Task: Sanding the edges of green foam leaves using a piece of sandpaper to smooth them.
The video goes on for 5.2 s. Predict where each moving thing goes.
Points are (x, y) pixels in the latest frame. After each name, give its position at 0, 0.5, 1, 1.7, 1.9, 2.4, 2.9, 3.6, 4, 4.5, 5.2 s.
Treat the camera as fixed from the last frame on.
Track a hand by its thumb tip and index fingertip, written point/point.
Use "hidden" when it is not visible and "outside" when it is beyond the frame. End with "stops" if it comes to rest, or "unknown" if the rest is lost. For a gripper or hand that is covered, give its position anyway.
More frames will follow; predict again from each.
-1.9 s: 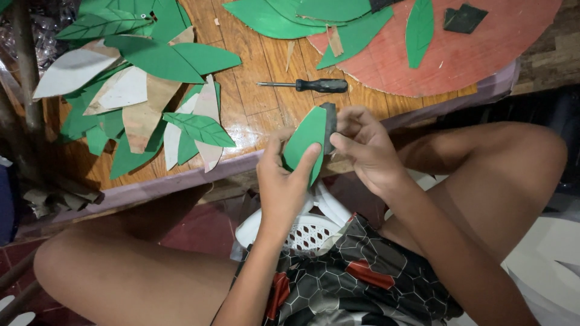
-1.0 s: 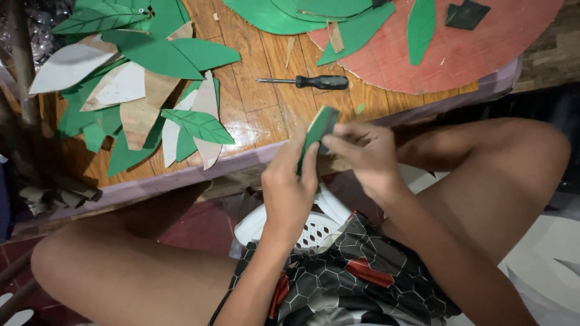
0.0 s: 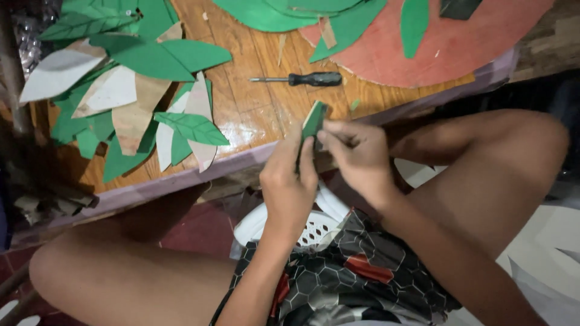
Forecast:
green leaf cutout with tan back: (310, 129) (315, 129) (309, 131) (315, 125) (317, 130) (325, 151) (315, 171) (312, 170) (300, 171) (303, 175) (292, 173)
small folded dark sandpaper piece: (323, 122) (329, 114) (318, 130) (328, 111) (329, 113) (379, 80) (379, 94) (342, 132) (305, 139) (301, 162) (299, 148)
left hand: (311, 139)/(303, 120) (313, 139)/(307, 121) (311, 141)/(301, 121) (312, 144)/(303, 124) (313, 146)/(305, 124) (329, 158)/(322, 139) (315, 150)/(326, 138) (311, 140)/(316, 155) (305, 144)/(307, 158) (309, 151)/(305, 163) (306, 147)/(302, 159)
right hand: (324, 140)/(320, 130) (333, 131)/(324, 129) (321, 141)/(312, 140) (332, 129)/(328, 116) (335, 131)/(330, 118) (381, 98)/(383, 88) (382, 100)/(383, 95) (344, 116)/(337, 114) (320, 129)/(303, 132) (307, 151)/(300, 140) (312, 157)/(301, 146)

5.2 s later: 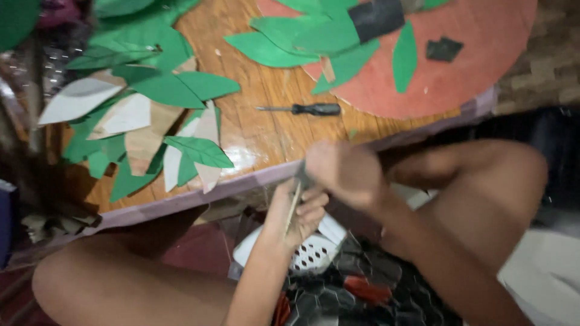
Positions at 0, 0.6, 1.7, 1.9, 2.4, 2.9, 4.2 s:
green leaf cutout with tan back: (296, 197) (297, 204) (297, 192) (305, 186) (299, 196) (306, 179) (307, 193)
small folded dark sandpaper piece: (303, 173) (297, 199) (301, 176) (290, 224) (374, 123) (354, 143) (324, 152)
left hand: (309, 173)/(305, 184) (310, 175)/(303, 186) (301, 174)/(307, 187) (299, 169)/(309, 178) (297, 162)/(302, 174) (304, 167)/(300, 153) (301, 163)/(312, 179)
right hand: (315, 182)/(304, 171) (317, 199)/(300, 186) (326, 185)/(311, 179) (302, 226)/(292, 220) (377, 128)/(379, 125) (357, 146)/(353, 139) (334, 148)/(321, 155)

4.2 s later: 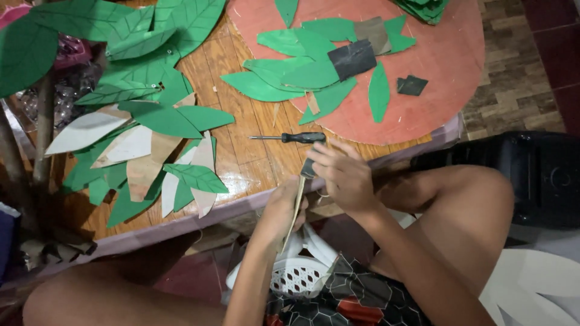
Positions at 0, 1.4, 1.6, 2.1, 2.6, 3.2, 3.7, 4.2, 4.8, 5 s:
green leaf cutout with tan back: (297, 204) (295, 206) (295, 206) (294, 208) (293, 208) (298, 208) (292, 222) (295, 210) (299, 209) (296, 226)
small folded dark sandpaper piece: (311, 163) (306, 170) (305, 177) (304, 172) (301, 171) (311, 166) (296, 199) (306, 168) (308, 169) (298, 206)
left hand: (291, 175)/(301, 191) (291, 179)/(302, 194) (290, 176)/(300, 192) (289, 176)/(300, 195) (290, 180)/(304, 194) (296, 179)/(309, 192) (288, 184)/(303, 200) (290, 180)/(304, 192) (292, 185)/(306, 210) (293, 187)/(307, 208)
right hand: (320, 159)/(308, 167) (305, 180)/(303, 176) (305, 181)/(303, 183) (307, 177)/(297, 179) (309, 181)/(301, 180) (315, 171)/(308, 168) (303, 198)/(295, 196) (312, 184)/(306, 174) (314, 180)/(305, 180) (308, 214)/(302, 208)

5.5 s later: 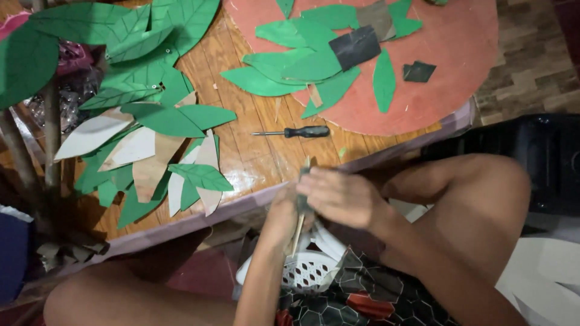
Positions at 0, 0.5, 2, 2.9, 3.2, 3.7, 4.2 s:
green leaf cutout with tan back: (302, 214) (305, 192) (288, 196) (322, 210) (320, 206) (326, 205) (301, 196)
small folded dark sandpaper piece: (304, 191) (293, 218) (337, 197) (348, 162) (345, 165) (343, 176) (331, 177)
left hand: (297, 184)/(312, 187) (300, 181)/(313, 186) (278, 168)/(298, 176) (309, 189)/(332, 191) (315, 197)/(330, 185) (339, 216)/(325, 172) (313, 191)/(300, 196)
right hand: (306, 207)/(305, 207) (307, 219)/(299, 211) (350, 224)/(348, 212) (354, 176)/(352, 152) (349, 183)/(349, 164) (349, 195)/(351, 178) (330, 191)/(328, 170)

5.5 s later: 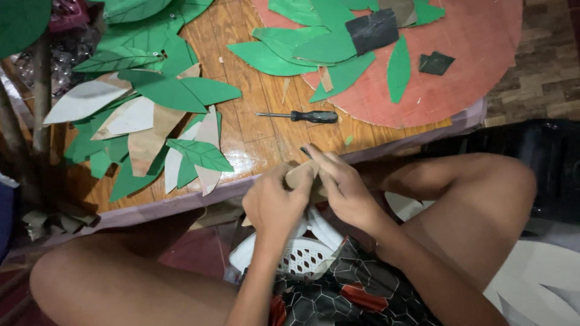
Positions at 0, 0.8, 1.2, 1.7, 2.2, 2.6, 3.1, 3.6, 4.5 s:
green leaf cutout with tan back: (295, 179) (288, 176) (295, 184) (285, 175) (281, 174) (314, 193) (322, 208) (297, 186) (314, 174)
small folded dark sandpaper piece: (307, 153) (310, 160) (304, 157) (304, 158) (328, 157) (344, 175) (350, 185) (325, 170) (348, 166)
left hand: (310, 173)/(295, 182) (303, 168)/(288, 171) (307, 172)/(295, 178) (291, 158)/(284, 173) (280, 157)/(279, 176) (313, 171)/(306, 193) (336, 192)/(315, 206) (268, 162)/(302, 162) (297, 173)/(306, 135)
right hand: (324, 173)/(308, 145) (325, 178)/(308, 149) (323, 174)/(305, 145) (321, 178)/(303, 147) (331, 175)/(316, 157) (330, 185)/(313, 168) (337, 202)/(325, 191) (313, 176)/(312, 177) (327, 171)/(330, 174)

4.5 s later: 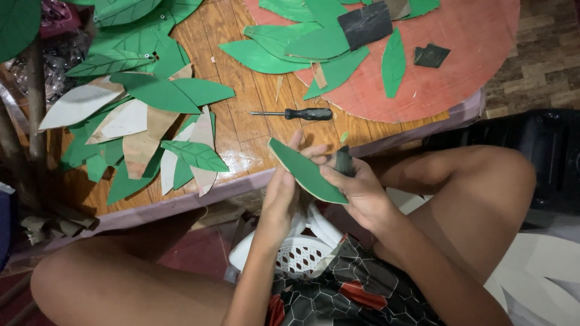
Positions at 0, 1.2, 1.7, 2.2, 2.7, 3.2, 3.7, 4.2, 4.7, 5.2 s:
green leaf cutout with tan back: (308, 172) (311, 157) (313, 155) (308, 156) (301, 164) (311, 161) (282, 168) (266, 170) (276, 170) (283, 178)
small folded dark sandpaper piece: (343, 162) (357, 176) (358, 177) (354, 182) (346, 191) (356, 174) (317, 189) (305, 203) (341, 156) (300, 203)
left hand: (287, 172)/(298, 133) (300, 173)/(307, 176) (305, 175)/(305, 175) (304, 175)/(301, 174) (295, 180)/(296, 183) (296, 179)/(298, 181) (276, 150)/(279, 156) (255, 149)/(260, 162) (263, 150)/(273, 169) (274, 152)/(281, 177)
right hand: (322, 168)/(325, 172) (339, 158)/(340, 155) (343, 158)/(342, 155) (337, 163)/(336, 160) (329, 170)/(329, 167) (337, 168)/(342, 162) (300, 190)/(302, 178) (300, 209)/(292, 200) (321, 165)/(323, 155) (303, 204)/(311, 199)

